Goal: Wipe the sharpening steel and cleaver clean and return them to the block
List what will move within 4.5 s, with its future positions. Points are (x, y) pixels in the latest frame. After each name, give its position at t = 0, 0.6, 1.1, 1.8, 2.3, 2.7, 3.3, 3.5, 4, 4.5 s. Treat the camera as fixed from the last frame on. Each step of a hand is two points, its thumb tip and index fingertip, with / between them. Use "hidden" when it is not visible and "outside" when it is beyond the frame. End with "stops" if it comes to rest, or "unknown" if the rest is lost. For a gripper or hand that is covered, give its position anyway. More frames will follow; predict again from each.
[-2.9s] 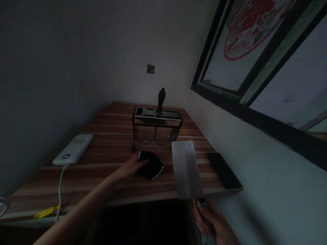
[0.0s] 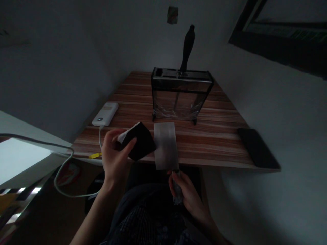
cleaver with grey handle: (167, 150) (166, 138) (166, 138) (165, 141) (164, 140) (174, 158) (169, 154) (169, 155) (170, 155) (175, 152)
black cloth with white edge: (138, 142) (165, 155) (169, 158) (169, 163) (168, 159) (164, 140) (160, 124) (160, 126) (159, 125) (163, 126)
left hand: (136, 139)/(127, 132) (166, 169)/(178, 161) (172, 174)/(184, 163) (172, 177)/(184, 168) (174, 170)/(185, 160) (171, 150)/(181, 139) (169, 132)/(176, 121) (169, 134)/(176, 122) (168, 133)/(176, 121) (171, 137)/(182, 124)
right hand: (173, 173)/(168, 176) (175, 171)/(172, 180) (176, 171)/(171, 175) (169, 177)/(172, 177) (171, 173)/(171, 172) (170, 171)/(171, 174) (168, 176)/(172, 177) (168, 181)/(172, 176) (170, 177)/(175, 188) (172, 172)/(178, 183)

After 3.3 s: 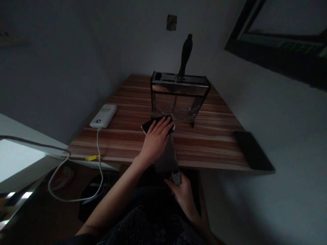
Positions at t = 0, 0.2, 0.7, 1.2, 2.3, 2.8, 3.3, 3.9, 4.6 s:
cleaver with grey handle: (168, 157) (168, 157) (168, 158) (173, 155) hidden (170, 136) (176, 150) (172, 146) (170, 123)
black cloth with white edge: (158, 127) (158, 128) (158, 128) (162, 128) (173, 163) (172, 157) (168, 130) (167, 116) (170, 140)
left hand: (167, 135)/(174, 123) (167, 136)/(174, 124) (167, 135)/(174, 124) (169, 139)/(180, 127) (176, 176)/(188, 167) (177, 168)/(188, 158) (174, 139)/(185, 130) (175, 124)/(184, 115) (176, 150)/(186, 141)
right hand: (166, 178)/(170, 180) (166, 184)/(170, 178) (168, 180)/(173, 191) (170, 175)/(176, 186) unknown

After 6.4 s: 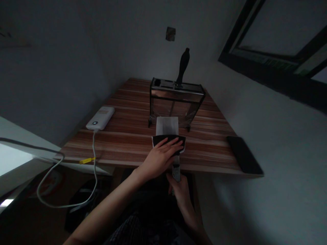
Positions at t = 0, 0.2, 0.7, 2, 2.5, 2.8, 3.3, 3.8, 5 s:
cleaver with grey handle: (168, 129) (174, 155) (170, 150) (168, 130) (168, 141) (168, 140) (167, 133) (174, 154) (174, 155)
black cloth with white edge: (169, 145) (169, 137) (167, 124) (168, 147) (170, 163) (170, 163) (168, 151) (167, 133) (166, 136)
left hand: (174, 156)/(184, 148) (174, 147)/(184, 140) (175, 133)/(182, 125) (174, 157)/(183, 149) (175, 176)/(185, 167) (175, 175)/(186, 165) (176, 164)/(185, 154) (175, 144)/(183, 133) (175, 149)/(184, 138)

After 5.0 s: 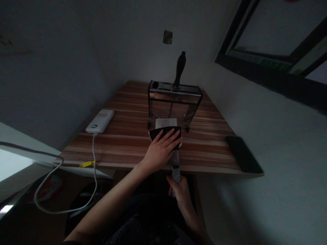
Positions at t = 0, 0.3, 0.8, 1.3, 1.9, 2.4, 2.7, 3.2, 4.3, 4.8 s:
cleaver with grey handle: (174, 156) (167, 134) (167, 137) (168, 140) (167, 138) (166, 136) (166, 126) (169, 152) (167, 137) (169, 144)
black cloth with white edge: (166, 137) (167, 153) (169, 162) (170, 161) (170, 156) (170, 155) (168, 140) (163, 123) (166, 157) (167, 165)
left hand: (174, 150)/(183, 139) (175, 166)/(184, 155) (177, 177)/(187, 165) (177, 175)/(188, 163) (180, 170)/(188, 159) (181, 169)/(189, 158) (178, 153)/(187, 142) (173, 133)/(180, 122) (174, 171)/(182, 158) (175, 180)/(184, 167)

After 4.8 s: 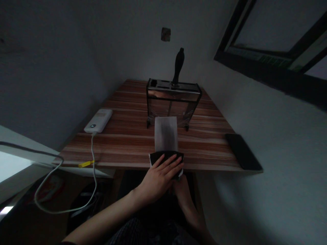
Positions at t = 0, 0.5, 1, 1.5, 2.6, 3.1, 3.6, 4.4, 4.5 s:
cleaver with grey handle: (168, 142) (171, 149) (174, 156) (169, 151) (166, 132) (167, 136) (167, 140) (167, 134) (167, 134)
black cloth with white edge: (167, 164) (167, 156) (165, 136) (164, 121) (167, 151) (168, 164) (168, 161) (168, 152) (167, 152)
left hand: (175, 178)/(184, 165) (176, 170)/(185, 157) (174, 148)/(182, 137) (174, 130)/(181, 119) (176, 163)/(183, 151) (177, 178)/(185, 165) (177, 175)/(185, 162) (176, 162)/(184, 153) (175, 163)/(184, 154)

